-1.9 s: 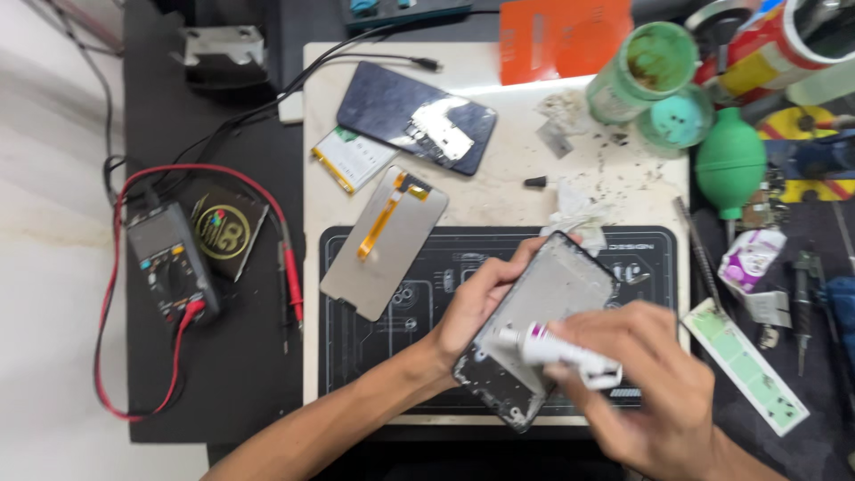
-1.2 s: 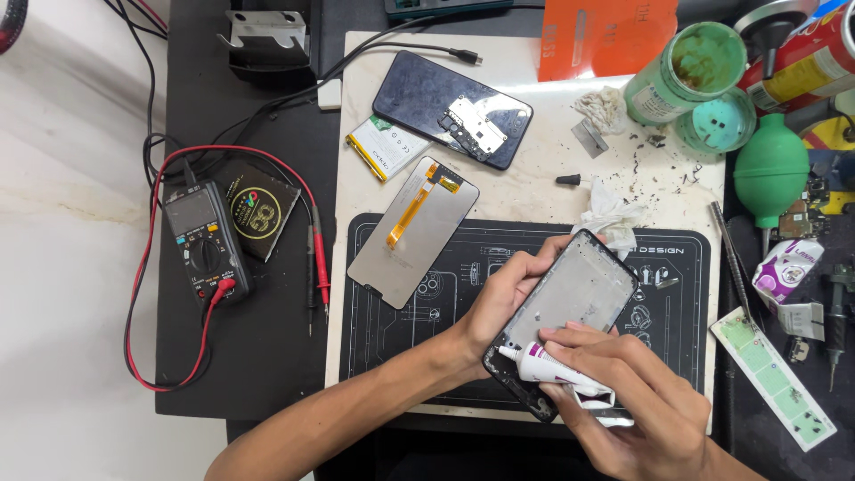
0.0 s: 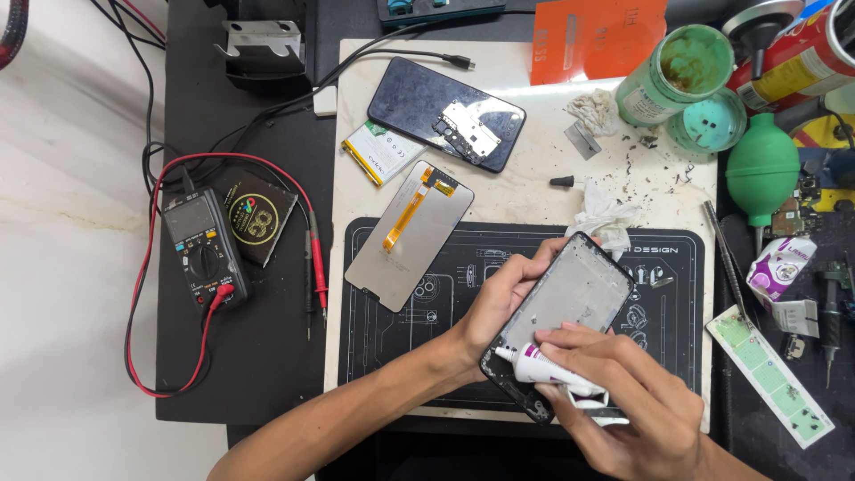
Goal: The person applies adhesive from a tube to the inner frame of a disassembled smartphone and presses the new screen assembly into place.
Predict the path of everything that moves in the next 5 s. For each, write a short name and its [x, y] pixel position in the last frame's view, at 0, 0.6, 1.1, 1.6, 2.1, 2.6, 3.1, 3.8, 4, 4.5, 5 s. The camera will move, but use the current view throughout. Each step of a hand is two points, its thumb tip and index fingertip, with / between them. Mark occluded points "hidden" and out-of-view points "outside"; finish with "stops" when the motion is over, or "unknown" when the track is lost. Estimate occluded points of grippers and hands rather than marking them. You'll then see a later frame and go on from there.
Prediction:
white and purple adhesive tube: [553, 370] [558, 365] [560, 363] [562, 362] [562, 361] [564, 361] [565, 361] [562, 364] [568, 356] stops
right hand: [539, 382]/[549, 348] [546, 375]/[554, 336] [550, 373]/[556, 335] [552, 371]/[559, 333] [550, 370]/[559, 332] [553, 370]/[560, 334] [554, 372]/[560, 333] [553, 375]/[559, 334] [556, 365]/[565, 329] stops

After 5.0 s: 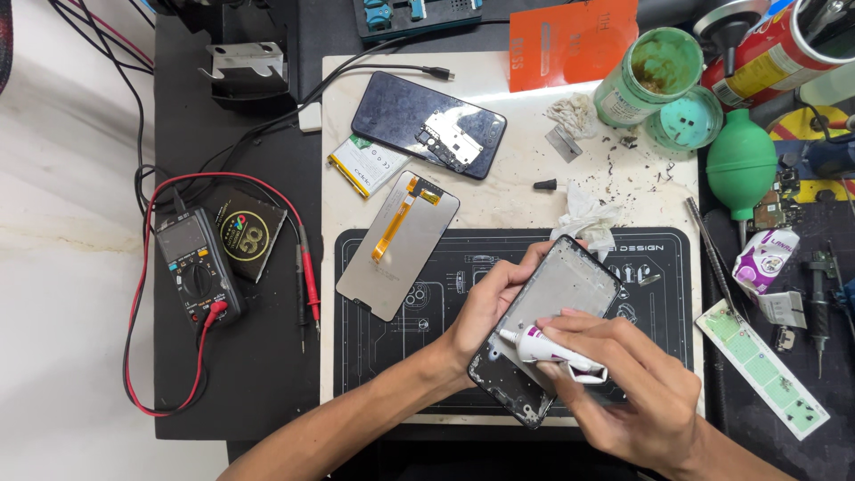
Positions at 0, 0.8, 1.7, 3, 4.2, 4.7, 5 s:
white and purple adhesive tube: [554, 353] [556, 348] [556, 348] [560, 343] [563, 339] stops
right hand: [542, 361]/[548, 324] [547, 357]/[553, 322] [547, 357]/[553, 322] [550, 353]/[555, 318] [554, 350]/[560, 315] stops

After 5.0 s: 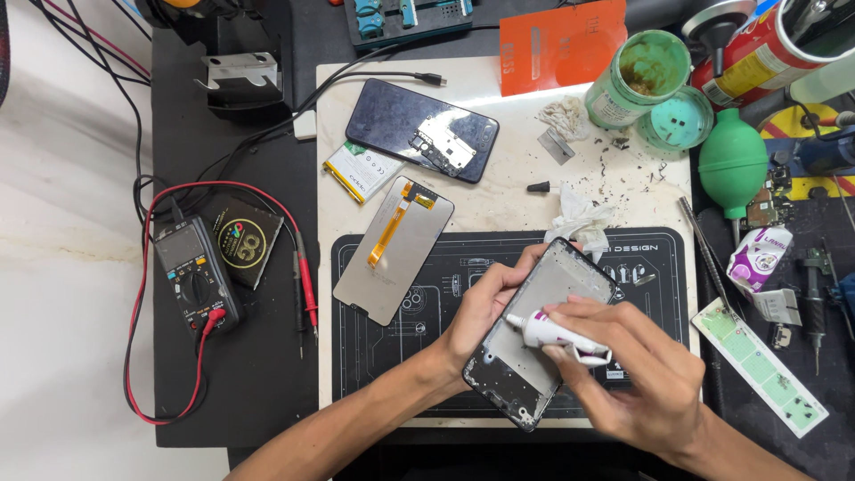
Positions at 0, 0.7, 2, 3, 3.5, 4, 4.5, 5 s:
disassembled smartphone frame: [540, 334] [538, 335] [530, 348] stops

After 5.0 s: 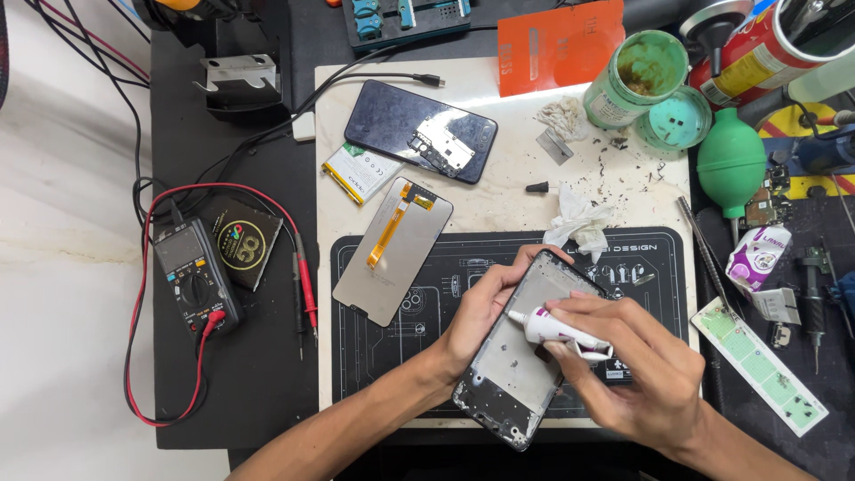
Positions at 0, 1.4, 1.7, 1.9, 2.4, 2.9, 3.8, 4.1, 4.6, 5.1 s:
disassembled smartphone frame: [529, 349] [529, 350] [529, 350] [528, 351] [528, 353] [527, 352] [524, 364] stops
white and purple adhesive tube: [560, 331] [568, 318] [572, 318] [570, 320] [574, 315] [566, 328] [591, 287] [590, 288] [587, 294] [585, 296]
right hand: [552, 342]/[560, 310] [561, 328]/[568, 299] [563, 329]/[571, 300] [561, 330]/[571, 302] [566, 323]/[573, 297] [559, 339]/[568, 311] [584, 298]/[594, 276] [582, 298]/[595, 276] [579, 302]/[587, 277] [579, 305]/[587, 280]

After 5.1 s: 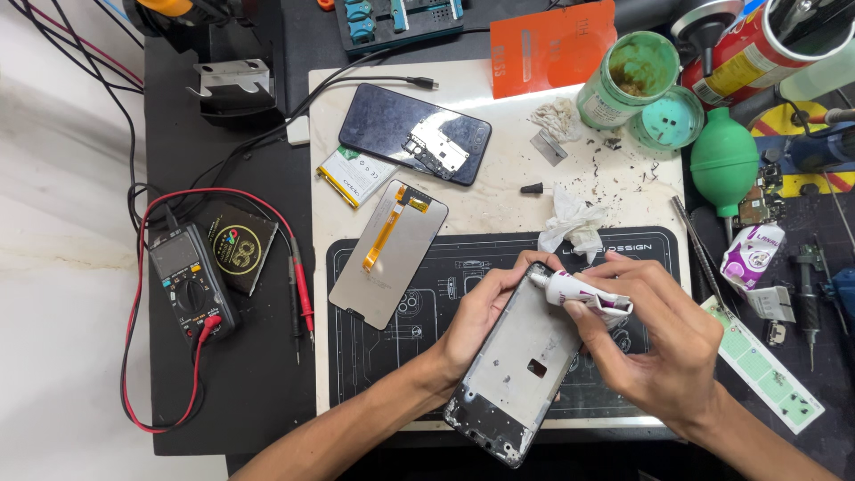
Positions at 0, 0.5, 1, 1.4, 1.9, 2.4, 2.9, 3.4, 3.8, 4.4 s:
white and purple adhesive tube: [580, 294] [579, 298] [578, 299] [577, 300] [576, 302] [576, 302] [573, 305] stops
right hand: [574, 303]/[581, 278] [571, 305]/[580, 282] [572, 307]/[579, 282] [570, 308]/[579, 286] [569, 310]/[578, 288] [568, 311]/[577, 289] [568, 314]/[577, 292] stops

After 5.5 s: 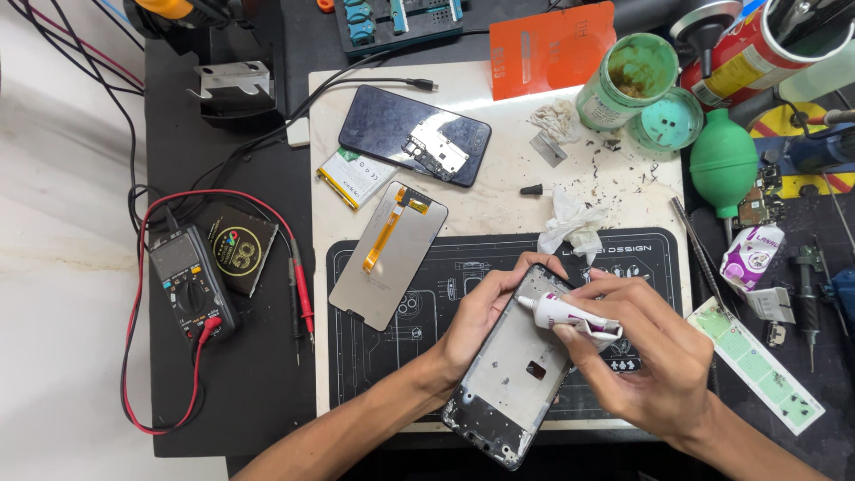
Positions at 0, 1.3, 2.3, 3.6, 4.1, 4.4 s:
disassembled smartphone frame: [520, 367] [521, 368] [520, 367] [535, 350] [553, 381] [553, 381]
white and purple adhesive tube: [569, 317] [572, 317] [569, 319] [684, 230] [635, 260] [621, 245]
left hand: [519, 269]/[560, 275] [518, 271]/[561, 276] [517, 271]/[561, 274] [522, 272]/[554, 274] [556, 275]/[549, 247] [635, 277]/[656, 227]
right hand: [561, 326]/[572, 302] [566, 328]/[572, 302] [562, 330]/[569, 306] [688, 243]/[669, 216] [643, 280]/[635, 239] [627, 268]/[622, 233]

